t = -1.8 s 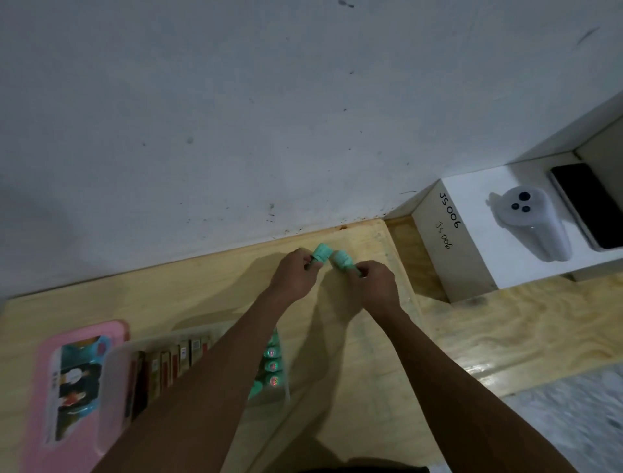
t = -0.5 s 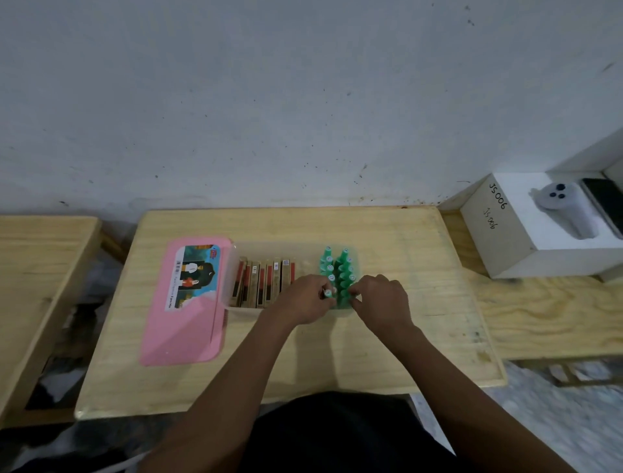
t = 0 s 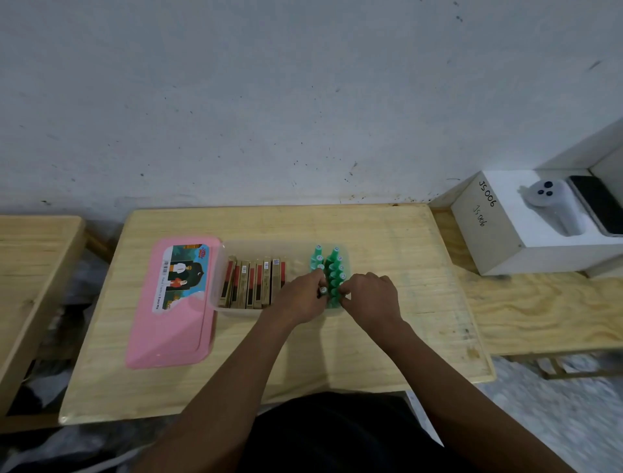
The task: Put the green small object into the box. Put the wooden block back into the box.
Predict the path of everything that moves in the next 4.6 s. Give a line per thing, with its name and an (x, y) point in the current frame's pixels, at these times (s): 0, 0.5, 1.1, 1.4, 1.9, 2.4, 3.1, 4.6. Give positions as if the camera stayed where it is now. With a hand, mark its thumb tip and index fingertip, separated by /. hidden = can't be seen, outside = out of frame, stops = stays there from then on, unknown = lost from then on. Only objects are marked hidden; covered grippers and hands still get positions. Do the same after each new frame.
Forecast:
left hand: (325, 296)/(323, 291) (324, 301)/(325, 296) (326, 304)/(322, 299) (302, 284)/(298, 284) (213, 275)/(216, 279) stops
right hand: (346, 292)/(341, 292) (345, 292)/(343, 292) (346, 295)/(342, 290) (338, 287)/(335, 283) (283, 282)/(279, 283) (280, 285)/(288, 276) (236, 286)/(235, 289) (247, 268)/(249, 255)

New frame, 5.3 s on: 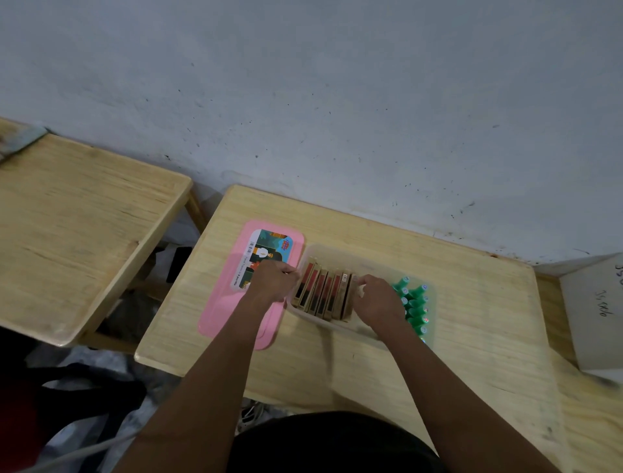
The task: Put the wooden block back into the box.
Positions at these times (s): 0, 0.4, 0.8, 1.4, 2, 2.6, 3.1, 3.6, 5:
right hand: (356, 287)/(356, 283) (341, 305)/(350, 309) (356, 304)/(346, 304) (351, 295)/(341, 303) (328, 297)/(324, 312) (341, 295)/(348, 294) (342, 304)/(342, 309) (345, 300)/(337, 294) (334, 284)/(337, 284)

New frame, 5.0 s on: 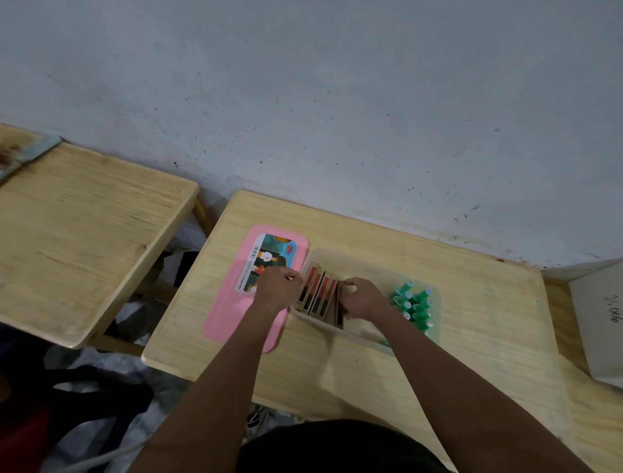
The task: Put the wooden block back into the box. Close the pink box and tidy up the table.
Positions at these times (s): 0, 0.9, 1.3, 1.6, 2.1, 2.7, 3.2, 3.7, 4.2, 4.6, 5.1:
pink lid with picture sticker: (254, 287) (254, 287) (254, 287) (254, 287) (254, 287) (254, 287) (254, 287) (261, 296) (283, 234) (353, 217) (374, 289)
left hand: (299, 276)/(300, 277) (298, 274)/(300, 277) (298, 274)/(299, 276) (298, 274)/(299, 274) (298, 274)/(298, 274) (298, 274)/(298, 275) (295, 271)/(286, 272) (250, 299)/(225, 306) (261, 228)/(258, 232) (318, 221)/(314, 220) (295, 242)/(299, 256)
right hand: (338, 288)/(340, 288) (343, 273)/(337, 263) (328, 277)/(316, 272) (327, 275)/(314, 270) (340, 281)/(347, 273) (331, 297)/(328, 302) (333, 301)/(333, 300) (326, 328)/(323, 327) (341, 304)/(334, 310) (377, 276)/(377, 269) (438, 296)/(443, 272)

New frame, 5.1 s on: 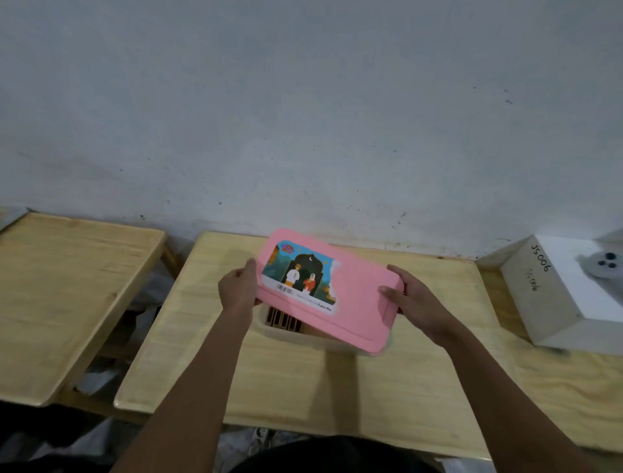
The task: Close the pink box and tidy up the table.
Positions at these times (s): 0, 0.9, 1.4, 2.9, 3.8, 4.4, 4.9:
pink lid with picture sticker: (326, 291) (327, 306) (327, 305) (327, 308) (328, 307) (344, 258) (345, 255)
clear plastic box: (316, 332) (316, 332) (316, 332) hidden (326, 333) (343, 270) hidden
left hand: (252, 261)/(258, 274) (263, 290)/(256, 302) (265, 295)/(262, 304) (296, 292)/(288, 272) (277, 280)/(273, 302) (293, 240)/(292, 261) (298, 234)/(298, 256)
right hand: (377, 285)/(382, 267) (371, 284)/(378, 274) (372, 286)/(375, 274) (360, 300)/(364, 284) (382, 303)/(379, 298) (388, 256)/(388, 246) (391, 254)/(389, 247)

